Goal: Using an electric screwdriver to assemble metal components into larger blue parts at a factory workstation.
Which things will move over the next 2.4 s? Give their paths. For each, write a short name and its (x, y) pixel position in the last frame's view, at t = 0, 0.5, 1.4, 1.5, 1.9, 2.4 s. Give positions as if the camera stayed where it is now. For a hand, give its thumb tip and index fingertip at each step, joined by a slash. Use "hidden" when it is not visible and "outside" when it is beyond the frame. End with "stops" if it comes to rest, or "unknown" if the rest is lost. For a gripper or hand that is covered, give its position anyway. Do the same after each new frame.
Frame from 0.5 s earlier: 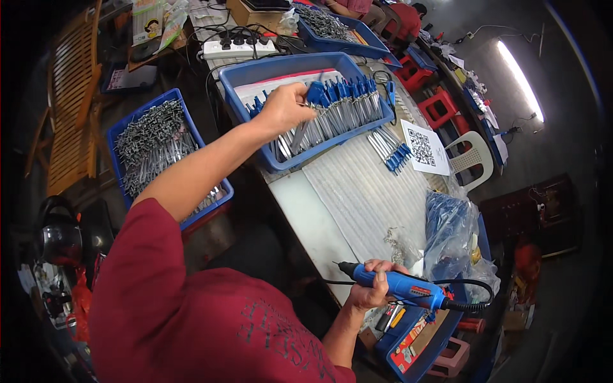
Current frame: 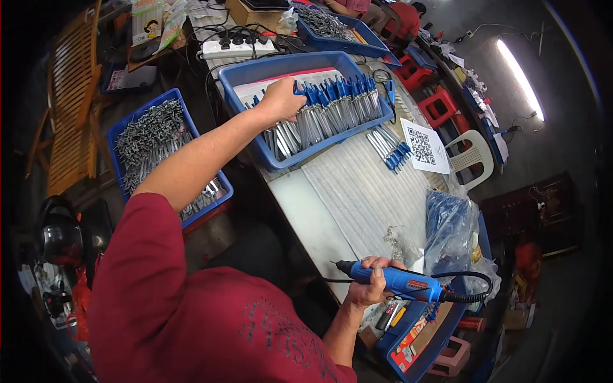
left hand: (304, 101)/(299, 97) (286, 86)/(284, 84) (390, 145)/(392, 142) (391, 141)/(393, 141) stops
right hand: (377, 270)/(399, 259) (376, 271)/(397, 261) (377, 282)/(395, 272) stops

